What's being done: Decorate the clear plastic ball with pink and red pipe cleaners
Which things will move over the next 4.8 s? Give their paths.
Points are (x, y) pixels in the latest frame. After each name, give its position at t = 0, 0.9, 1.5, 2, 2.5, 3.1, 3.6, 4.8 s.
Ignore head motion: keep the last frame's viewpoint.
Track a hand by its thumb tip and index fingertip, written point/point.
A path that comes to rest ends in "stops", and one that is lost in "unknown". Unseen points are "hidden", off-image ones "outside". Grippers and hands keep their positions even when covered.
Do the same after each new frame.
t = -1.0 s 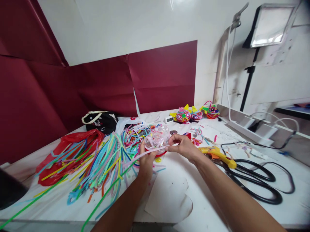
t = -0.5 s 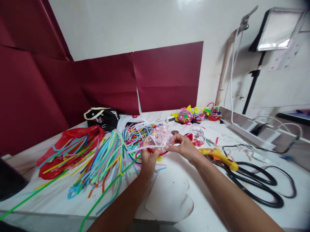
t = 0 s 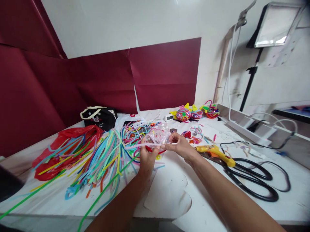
left hand: (158, 144)/(149, 135) (161, 144)/(152, 135) (162, 144)/(153, 135) (163, 145)/(154, 136) (163, 145)/(154, 136) (163, 145)/(154, 137) (162, 144)/(155, 138) (156, 143)/(153, 144)
right hand: (161, 146)/(171, 142) (164, 145)/(172, 140) (165, 144)/(172, 139) (166, 145)/(172, 139) (166, 146)/(172, 140) (166, 145)/(172, 139) (163, 146)/(170, 140) (168, 136)/(171, 138)

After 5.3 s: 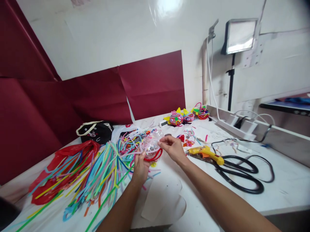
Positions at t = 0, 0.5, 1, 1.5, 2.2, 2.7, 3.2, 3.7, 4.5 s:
clear plastic ball with pink and red pipe cleaners: (152, 143) (149, 146) (148, 150) (147, 146) (148, 145) (151, 144) stops
left hand: (147, 151)/(145, 144) (150, 153)/(139, 143) (155, 161)/(136, 147) (148, 152)/(137, 144) (146, 151)/(138, 144) (148, 152)/(140, 144) (147, 151)/(140, 144) (148, 152)/(142, 143) (147, 151)/(145, 144)

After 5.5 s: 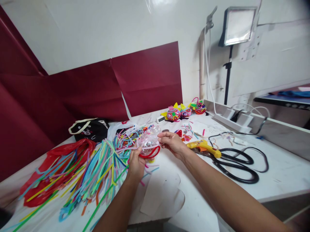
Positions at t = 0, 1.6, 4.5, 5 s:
clear plastic ball with pink and red pipe cleaners: (149, 140) (155, 132) (154, 136) (154, 136)
left hand: (142, 147)/(142, 140) (155, 134)/(145, 128) unknown
right hand: (158, 140)/(159, 137) (164, 125)/(165, 123) (158, 140)/(159, 129) (158, 140)/(159, 129)

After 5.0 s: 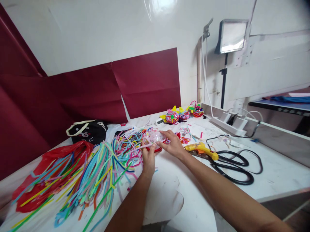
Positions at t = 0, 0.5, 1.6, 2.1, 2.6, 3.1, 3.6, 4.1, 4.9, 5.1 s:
right hand: (157, 142)/(159, 132) (157, 142)/(159, 132) (160, 142)/(158, 132) (162, 140)/(157, 132) (162, 139)/(157, 132) (160, 140)/(156, 133) (163, 139)/(158, 133) stops

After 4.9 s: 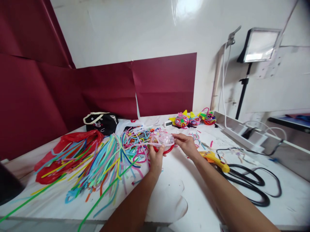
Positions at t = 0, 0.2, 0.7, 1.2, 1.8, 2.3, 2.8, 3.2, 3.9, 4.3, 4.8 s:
right hand: (174, 139)/(170, 135) (174, 139)/(171, 136) (174, 139)/(171, 137) (174, 138)/(172, 138) (175, 138)/(173, 138) (175, 138)/(173, 139) (174, 138)/(173, 138) (174, 137)/(172, 137) (176, 133)/(174, 136) (191, 130)/(190, 133) (232, 160)/(223, 159)

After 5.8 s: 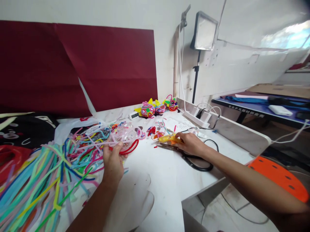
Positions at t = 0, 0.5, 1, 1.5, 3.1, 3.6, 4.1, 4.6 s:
clear plastic ball with pink and red pipe cleaners: (124, 137) (123, 136) (123, 136) (124, 137) hidden (130, 142) (136, 147) (137, 148)
yellow hot glue gun: (171, 139) (172, 121) (171, 122) (170, 122) (167, 125) stops
large black-handled scissors: (185, 155) (185, 155) (185, 155) (185, 155) (169, 150) (173, 144) (176, 145) (176, 144)
right hand: (178, 143)/(176, 138) (176, 126)/(175, 121) (173, 124)/(175, 121) (171, 124)/(173, 121) (176, 159)/(166, 141) (182, 153)/(169, 138) (187, 152)/(172, 138) (188, 149)/(173, 136)

